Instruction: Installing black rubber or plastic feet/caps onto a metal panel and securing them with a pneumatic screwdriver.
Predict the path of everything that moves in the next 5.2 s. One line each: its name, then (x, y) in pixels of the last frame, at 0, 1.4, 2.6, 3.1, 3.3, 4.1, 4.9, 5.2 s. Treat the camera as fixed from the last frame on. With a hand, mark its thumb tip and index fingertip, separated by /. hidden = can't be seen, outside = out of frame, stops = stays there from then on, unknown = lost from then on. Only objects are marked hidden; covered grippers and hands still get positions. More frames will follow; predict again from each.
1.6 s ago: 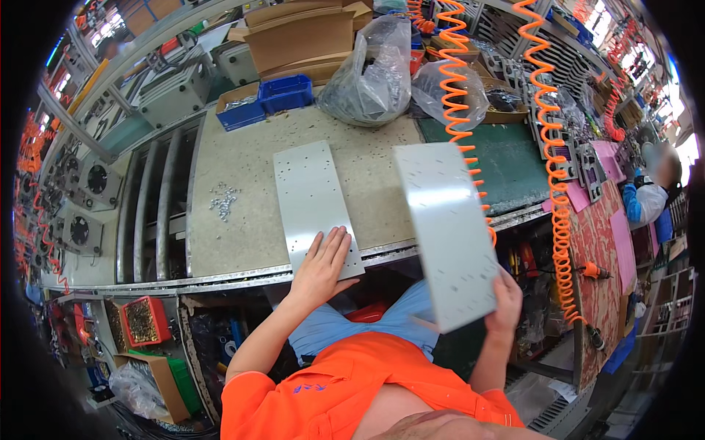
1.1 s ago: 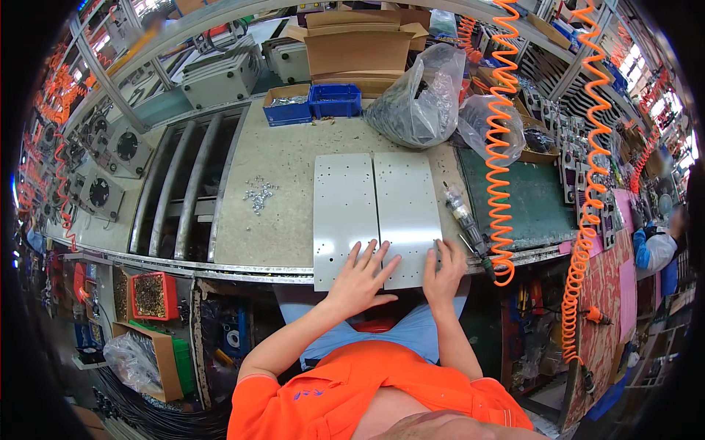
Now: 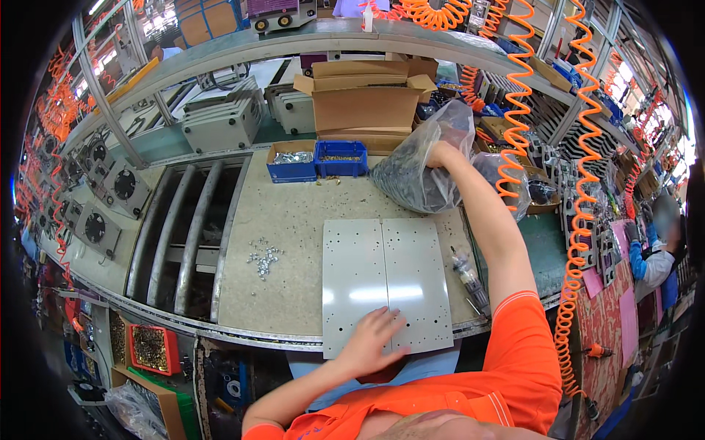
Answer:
clear plastic bag of black feet: (424, 165) (415, 158) (407, 155) (412, 158) stops
black rubber foot: hidden hidden hidden hidden hidden (397, 263) (421, 271) (421, 271)
left hand: (405, 350)/(406, 321) (407, 203)/(408, 210) (410, 184)/(410, 192) (352, 286)/(353, 286) (319, 304)/(316, 298) (350, 289)/(349, 275) stops
right hand: (426, 166)/(428, 162) (438, 152)/(427, 150) (401, 154)/(402, 133) (424, 120)/(425, 125) (450, 116)/(443, 119) (393, 263)/(399, 255) (461, 126)/(454, 135) (447, 107)/(444, 111)

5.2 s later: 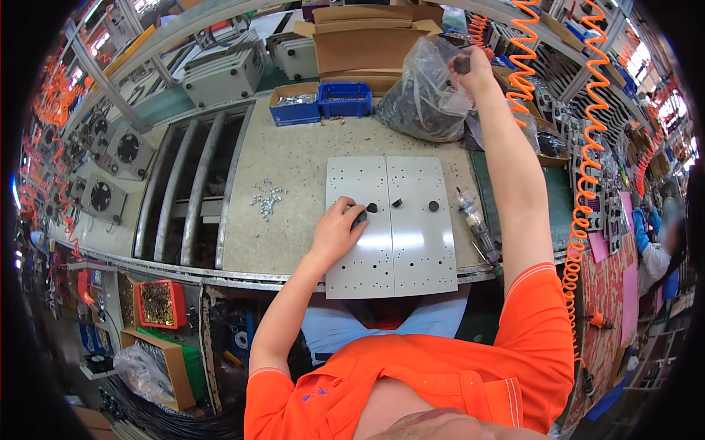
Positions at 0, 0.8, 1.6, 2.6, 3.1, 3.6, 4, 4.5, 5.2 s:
black rubber foot: (360, 217) (361, 218) (349, 223) (349, 223) (349, 222) (344, 208) stops
black rubber foot: hidden hidden (360, 219) (360, 219) (359, 218) (355, 186) stops
black rubber foot: hidden (391, 278) hidden (358, 249) (357, 248) (357, 248) (357, 248) (364, 246) (352, 242)
black rubber foot: (397, 202) (386, 201) (409, 222) stops
black rubber foot: (433, 206) (433, 206) (433, 206) (431, 205) hidden hidden hidden (430, 220) (430, 220)
left hand: (366, 223)/(362, 210) (365, 225)/(358, 199) (365, 334)/(361, 329) (364, 251)/(362, 245) (355, 235)/(349, 224) (346, 209)/(345, 206) (344, 207)/(342, 202) (368, 253)/(368, 242) (352, 240)/(354, 236)
right hand: (463, 49)/(460, 52) (405, 210)/(396, 198) (499, 275)/(497, 267) (433, 212)/(431, 201) (380, 225)/(373, 215) (356, 185)/(355, 180) (363, 207)/(362, 198) (429, 181)/(431, 173) (468, 229)/(484, 213)

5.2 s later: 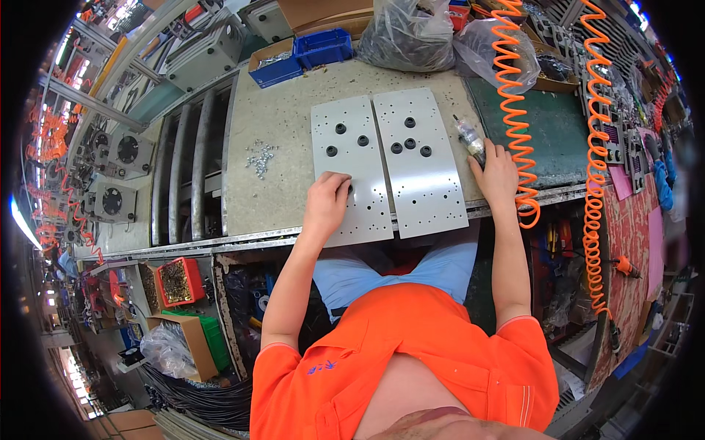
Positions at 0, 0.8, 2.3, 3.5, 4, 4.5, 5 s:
pneumatic screwdriver: (475, 146) (506, 181) (520, 173) (549, 159) (547, 192) (553, 225) (550, 229)
left hand: (346, 183)/(348, 179) (488, 175)/(499, 163) (176, 342)/(174, 338) (195, 427)/(195, 426) (235, 419)/(234, 413) (225, 424)/(225, 422) outside
right hand: (473, 159)/(489, 142) (501, 182)/(512, 174) (545, 154)/(536, 147) (563, 138)/(556, 137) (558, 187)/(554, 179) (575, 225)/(573, 207) (572, 229)/(569, 212)

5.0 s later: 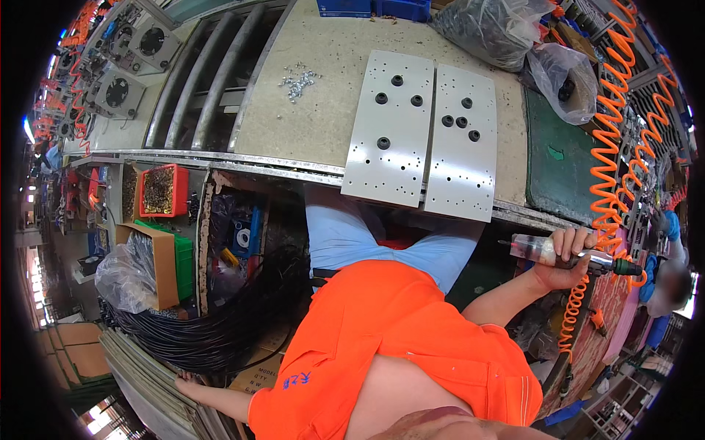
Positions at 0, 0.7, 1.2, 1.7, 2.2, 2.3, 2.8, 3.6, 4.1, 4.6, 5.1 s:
pneumatic screwdriver: (567, 255) (558, 284) (541, 291) (537, 251) (519, 189) (546, 215) (557, 285) (558, 275) (558, 282) (556, 275) (552, 273)
handful of silver screws: hidden hidden hidden hidden hidden hidden hidden (303, 82) (294, 84) (283, 91) (295, 88)
left hand: (161, 381)/(165, 378) (332, 248)/(344, 254) (437, 215)/(443, 231) (228, 224)/(244, 235) (163, 367)/(172, 369) (144, 354)/(149, 359) (290, 113)/(275, 103) (304, 95)/(299, 86) (297, 92)/(293, 88) (275, 77)/(283, 77) (310, 91)/(295, 95)
right hand: (588, 263)/(590, 246) (582, 314)/(602, 270) (543, 311)/(560, 289) (575, 276)/(572, 253) (576, 192)/(573, 167) (582, 211)/(578, 188) (575, 291)/(582, 273) (565, 277)/(572, 260) (563, 281)/(571, 266) (563, 274)/(571, 258) (559, 270)/(566, 254)

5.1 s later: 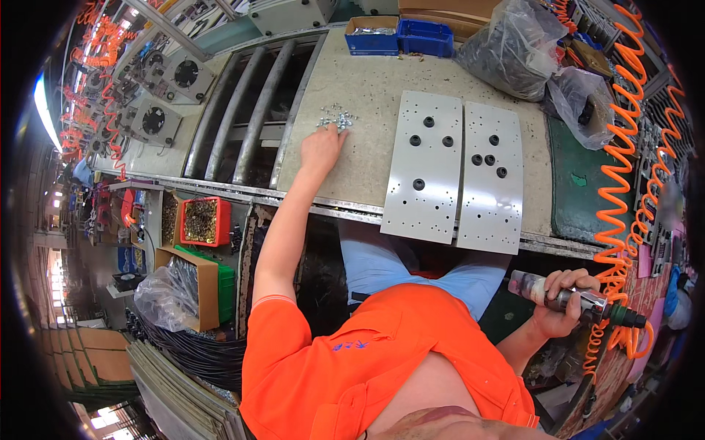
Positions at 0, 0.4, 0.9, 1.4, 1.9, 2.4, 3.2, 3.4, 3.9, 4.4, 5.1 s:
pneumatic screwdriver: (569, 299) (576, 307) (561, 311) (558, 306) (570, 289) (590, 283) (581, 274) (576, 266) (569, 252) (565, 250) (593, 283)
black rubber foot: (501, 172) (501, 172) (501, 172) (501, 172) (501, 172) (500, 170) (516, 244) stops
handful of silver screws: (331, 130) (326, 140) (459, 262) (465, 268) (474, 251) hidden hidden hidden hidden hidden hidden
left hand: (345, 133)/(330, 136) (325, 128)/(331, 138) (471, 243)/(476, 262) (482, 249)/(484, 264) (488, 227)/(496, 238) (500, 181)/(496, 168) (511, 253)/(513, 239) (510, 253)/(514, 239) (512, 254)/(512, 244) (510, 253)/(507, 246) (507, 249)/(512, 236)
right hand: (576, 297)/(583, 281) (581, 306)/(587, 291) (574, 339)/(589, 314) (570, 329)/(582, 307) (591, 309)/(597, 289) (610, 300)/(617, 280) (576, 267)/(586, 257) (571, 257)/(580, 248) (557, 245)/(567, 234) (553, 236)/(561, 236) (592, 276)/(599, 262)

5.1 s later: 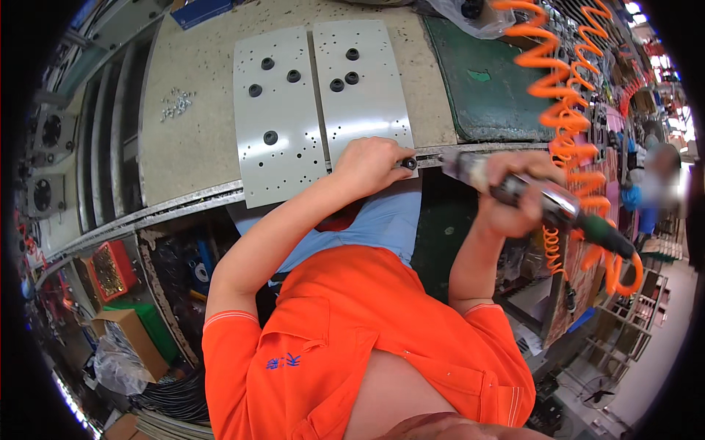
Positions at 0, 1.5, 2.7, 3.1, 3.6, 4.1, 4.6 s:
pneumatic screwdriver: (534, 198) (481, 236) (467, 227) (506, 212) (481, 208) (425, 196) (394, 176)
black rubber foot: (337, 85) (337, 85) (337, 85) (335, 87) (333, 174) (344, 177) (348, 176)
left hand: (408, 174)/(410, 157) (341, 180)/(360, 194) (360, 174)/(372, 198) (345, 103)/(330, 83) (342, 184)/(332, 168) (352, 187)/(342, 170) (352, 187)/(346, 169)
right hand: (530, 189)/(535, 168) (505, 260)/(502, 224) (492, 270)/(490, 234) (543, 234)/(537, 208) (511, 225)/(505, 194) (429, 205)/(431, 174) (377, 167)/(392, 144)

